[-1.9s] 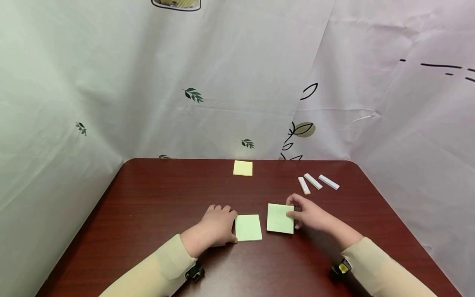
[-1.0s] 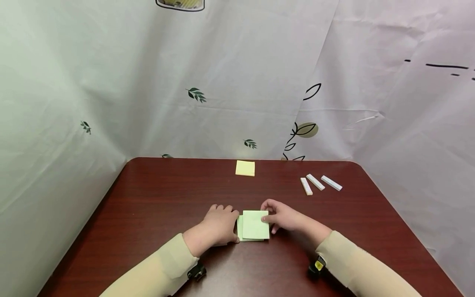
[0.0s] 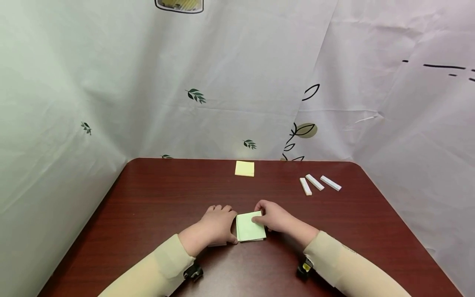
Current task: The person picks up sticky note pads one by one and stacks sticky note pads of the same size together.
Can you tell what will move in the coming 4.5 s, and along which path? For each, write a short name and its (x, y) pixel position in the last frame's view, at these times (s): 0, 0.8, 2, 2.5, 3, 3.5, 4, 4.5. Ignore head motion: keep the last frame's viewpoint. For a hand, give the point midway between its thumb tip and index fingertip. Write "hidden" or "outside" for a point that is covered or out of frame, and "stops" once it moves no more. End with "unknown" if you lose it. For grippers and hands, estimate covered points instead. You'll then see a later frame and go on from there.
right hand: (251, 220) (250, 221) (249, 221) (259, 214) (273, 204) (271, 201) (255, 183) (245, 170)

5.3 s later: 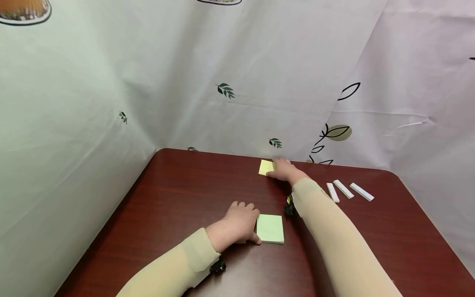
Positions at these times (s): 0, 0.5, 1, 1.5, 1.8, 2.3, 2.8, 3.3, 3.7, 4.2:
yellow square sticky note pad: (268, 168) (276, 177) (282, 185) (292, 204) (299, 215) (305, 230) stops
right hand: (268, 167) (273, 175) (279, 184) (287, 203) (293, 215) (300, 229) stops

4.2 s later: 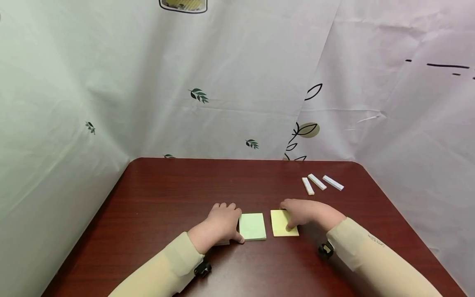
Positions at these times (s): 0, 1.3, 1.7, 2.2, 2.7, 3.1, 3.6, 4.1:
right hand: (283, 224) (280, 220) (283, 215) (288, 214) (290, 230) (289, 238) (286, 236) (288, 219)

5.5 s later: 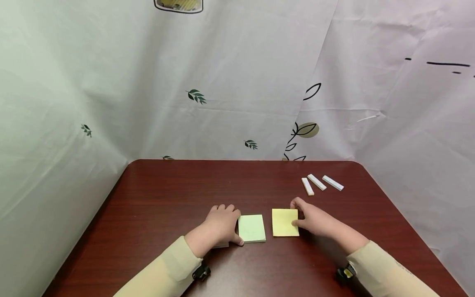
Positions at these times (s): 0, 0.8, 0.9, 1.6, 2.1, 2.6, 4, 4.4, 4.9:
yellow square sticky note pad: (285, 222) (275, 215) (272, 216) (258, 224) (255, 226) (252, 227) stops
left hand: (237, 235) (237, 235) (237, 235) (237, 234) (236, 233) (235, 234) (227, 214) unknown
right hand: (291, 219) (279, 211) (276, 212) (260, 221) (258, 223) (254, 223) (272, 210) (289, 211) (288, 213)

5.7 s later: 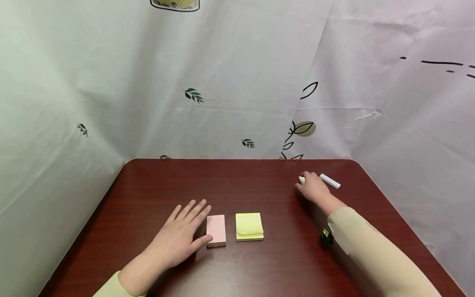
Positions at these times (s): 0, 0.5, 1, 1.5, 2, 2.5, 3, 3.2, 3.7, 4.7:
narrow yellow sticky note pad: (304, 184) (303, 184) (302, 187) (294, 202) (282, 222) (280, 224) stops
right hand: (298, 182) (300, 181) (298, 183) (289, 196) (275, 216) (271, 217) (271, 220) (270, 221) (277, 221) (275, 222)

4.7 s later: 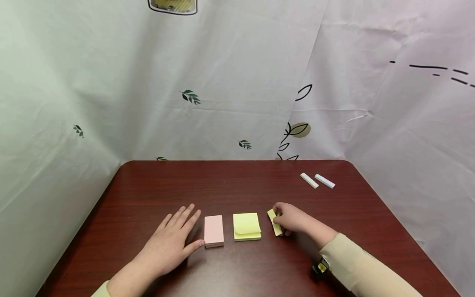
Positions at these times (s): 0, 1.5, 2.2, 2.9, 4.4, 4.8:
left hand: (197, 229) (199, 227) (198, 226) (210, 223) (269, 224) (268, 225)
right hand: (272, 222) (269, 219) (298, 210) (307, 209) stops

